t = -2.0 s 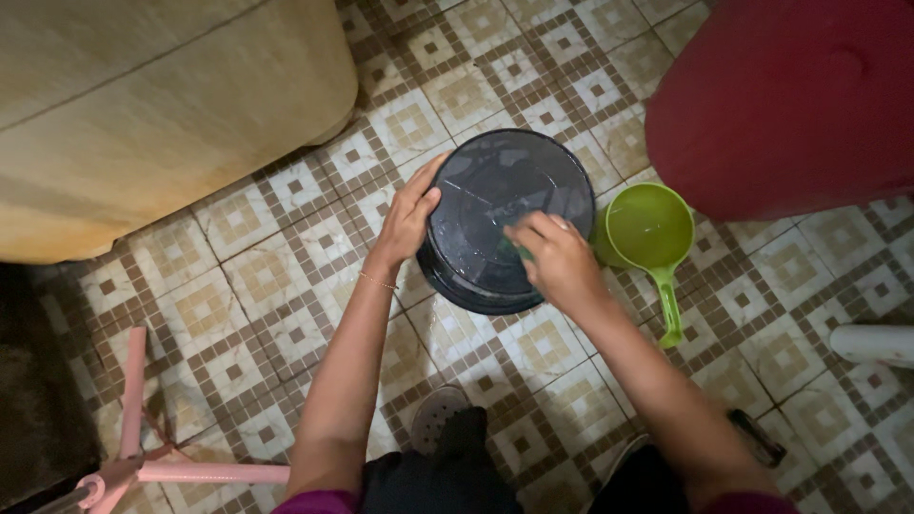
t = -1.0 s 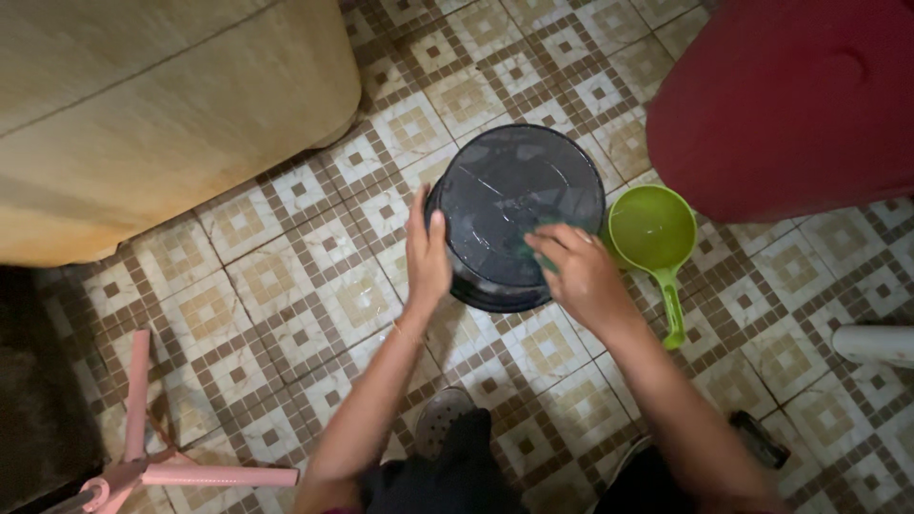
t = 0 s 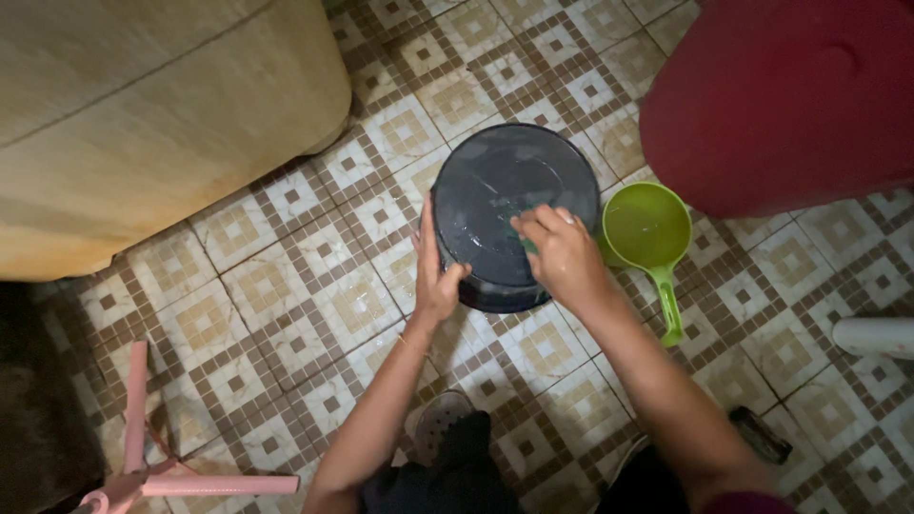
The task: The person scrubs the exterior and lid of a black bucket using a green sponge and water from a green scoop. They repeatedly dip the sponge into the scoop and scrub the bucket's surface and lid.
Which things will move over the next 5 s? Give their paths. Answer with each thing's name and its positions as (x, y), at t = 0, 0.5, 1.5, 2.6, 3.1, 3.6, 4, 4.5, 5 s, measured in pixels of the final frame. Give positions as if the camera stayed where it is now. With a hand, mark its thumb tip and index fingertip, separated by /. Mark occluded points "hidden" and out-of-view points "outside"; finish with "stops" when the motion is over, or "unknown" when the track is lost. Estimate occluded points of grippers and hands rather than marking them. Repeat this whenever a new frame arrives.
black plastic bucket: (514, 214) (515, 213) (514, 200) (497, 204) stops
green sponge: (524, 233) (518, 229) (634, 225) (576, 252) (580, 204) (561, 223) (553, 235) (557, 215) (562, 207)
left hand: (468, 269)/(430, 193) (460, 258)/(430, 179) (473, 246)/(420, 186) (504, 264)/(508, 262) (517, 277)/(520, 269) (509, 278)/(510, 273) stops
right hand: (533, 257)/(514, 221) (527, 248)/(507, 218) (627, 199)/(637, 197) (568, 245)/(563, 232) (568, 224)/(564, 210) (558, 242)/(545, 232) (548, 257)/(538, 249) (554, 237)/(547, 220) (558, 228)/(557, 206)

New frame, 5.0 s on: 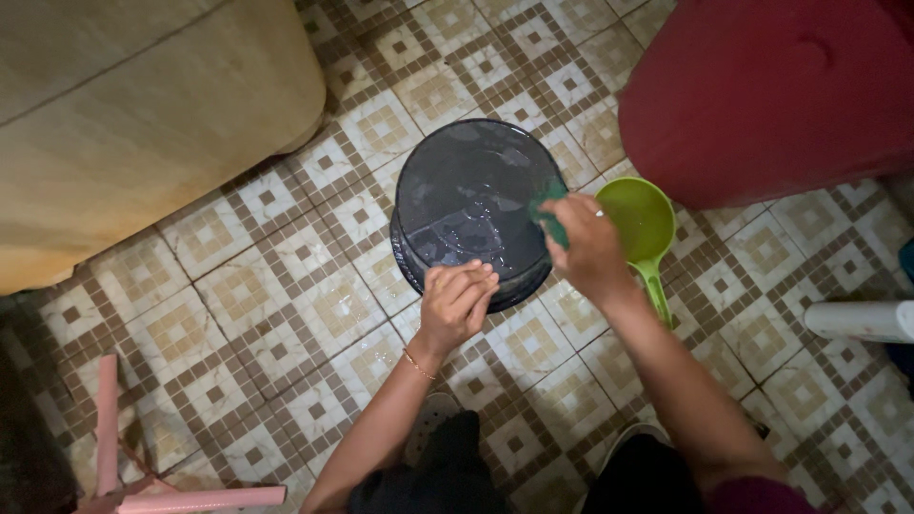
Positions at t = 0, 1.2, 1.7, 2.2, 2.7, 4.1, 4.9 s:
green sponge: (548, 211) (554, 238) (555, 231) (542, 244) (525, 262) (535, 219) (544, 180)
right hand: (545, 232)/(544, 210) (555, 256)/(544, 245) (561, 246)/(548, 239) (564, 263)/(535, 244) (538, 281)/(516, 259) (541, 238)/(534, 209) (550, 190)/(541, 167)

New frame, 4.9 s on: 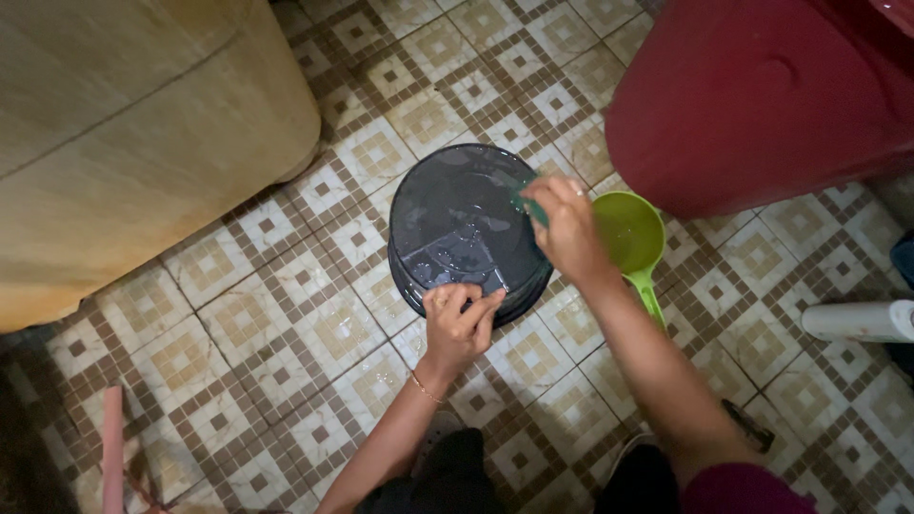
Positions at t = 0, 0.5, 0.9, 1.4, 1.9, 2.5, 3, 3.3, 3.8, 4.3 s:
green sponge: (530, 204) (536, 254) (546, 208) (543, 194) (536, 253) (543, 248) (547, 207) (539, 265) (535, 233) (533, 201)
right hand: (537, 213)/(526, 191) (537, 267)/(533, 248) (542, 214)/(538, 199) (541, 202)/(537, 187) (535, 261)/(534, 247) (540, 258)/(540, 243) (546, 213)/(546, 196) (538, 263)/(540, 250) (536, 256)/(528, 237) (533, 209)/(526, 194)

